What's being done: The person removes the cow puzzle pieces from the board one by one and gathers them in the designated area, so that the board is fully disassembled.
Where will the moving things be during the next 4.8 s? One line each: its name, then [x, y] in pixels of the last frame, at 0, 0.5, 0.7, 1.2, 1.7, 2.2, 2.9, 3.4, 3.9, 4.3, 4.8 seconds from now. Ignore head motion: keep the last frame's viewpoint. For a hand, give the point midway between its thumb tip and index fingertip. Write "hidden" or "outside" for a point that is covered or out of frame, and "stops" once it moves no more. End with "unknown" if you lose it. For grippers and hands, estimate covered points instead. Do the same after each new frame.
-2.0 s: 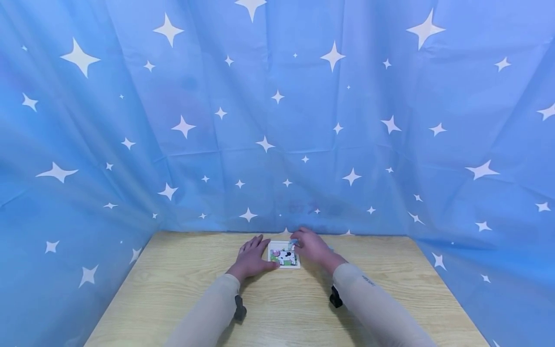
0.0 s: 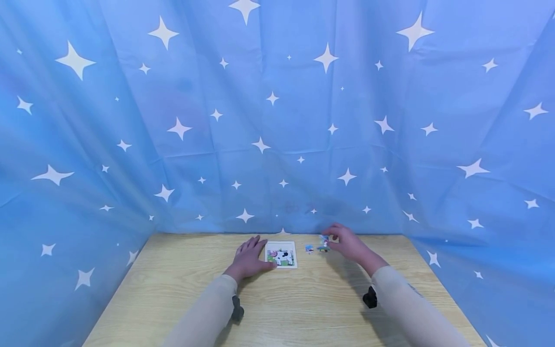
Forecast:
blue sky puzzle piece: [324, 240] [331, 242] [334, 242] [336, 245] stops
right hand: [330, 240] [337, 242] [339, 242] [343, 246] [343, 250] [344, 250] [341, 246] [310, 244] [283, 249] [276, 253] [276, 253]

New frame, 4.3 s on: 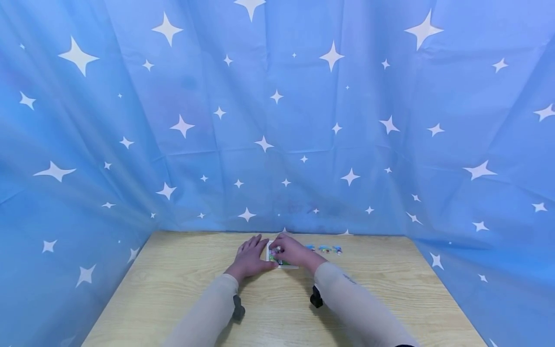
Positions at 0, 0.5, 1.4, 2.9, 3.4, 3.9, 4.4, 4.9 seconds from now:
pink cow face puzzle piece: [274, 253] [274, 253] [275, 251] [291, 247] [300, 247] [308, 248] [312, 249] [312, 250]
right hand: [278, 252] [277, 253] [278, 253] [295, 247] [304, 248] [312, 250] [316, 250] [318, 252]

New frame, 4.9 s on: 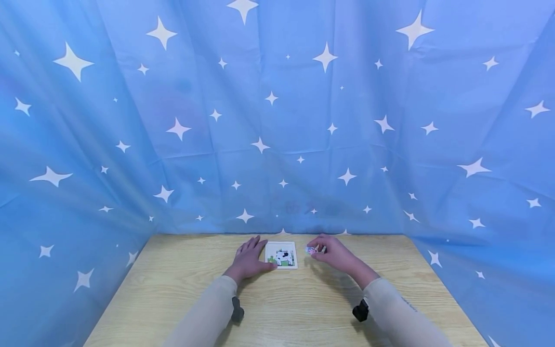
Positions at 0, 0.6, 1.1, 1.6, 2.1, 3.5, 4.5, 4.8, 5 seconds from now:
right hand: [316, 252] [316, 258] [317, 262] [317, 261] [308, 256] [285, 257] [287, 253] stops

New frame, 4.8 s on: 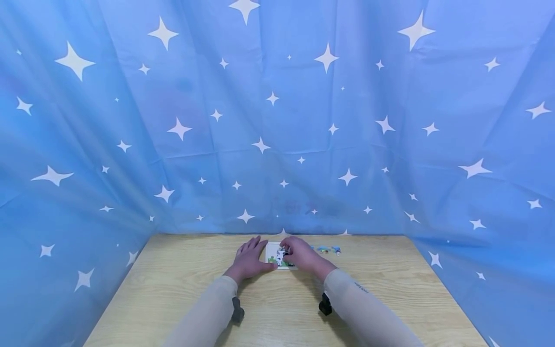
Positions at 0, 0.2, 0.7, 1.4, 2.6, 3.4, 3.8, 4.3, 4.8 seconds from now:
white cow body puzzle piece: [281, 254] [281, 253] [282, 251] [289, 248] [311, 252] [324, 255] [326, 257] [327, 260] [326, 262]
right hand: [287, 253] [288, 253] [289, 248] [294, 247] [320, 251] [331, 254] [334, 257] stops

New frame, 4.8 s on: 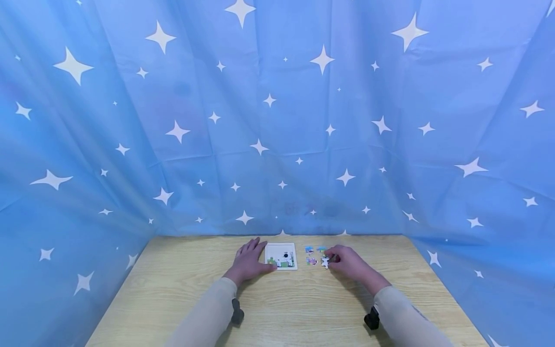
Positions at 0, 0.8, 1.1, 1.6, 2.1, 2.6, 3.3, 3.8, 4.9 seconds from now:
right hand: [333, 261] [333, 261] [333, 261] [327, 259] [303, 256] [292, 256] [292, 259] [292, 259] [293, 253]

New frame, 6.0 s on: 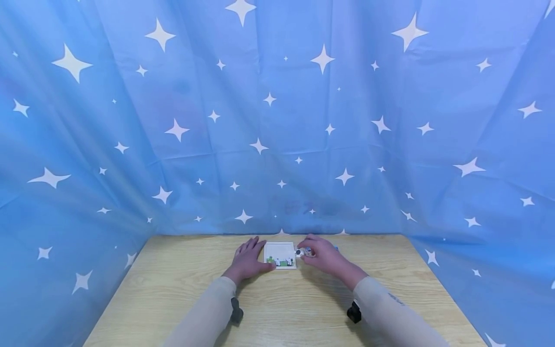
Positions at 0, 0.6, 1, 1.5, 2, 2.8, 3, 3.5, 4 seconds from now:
black-spotted cow puzzle piece: [302, 252] [310, 253] [316, 253] [321, 255] [329, 255] [336, 256] stops
right hand: [306, 254] [316, 254] [322, 254] [327, 256] [335, 256] [341, 257] [342, 258] [344, 261] [343, 263]

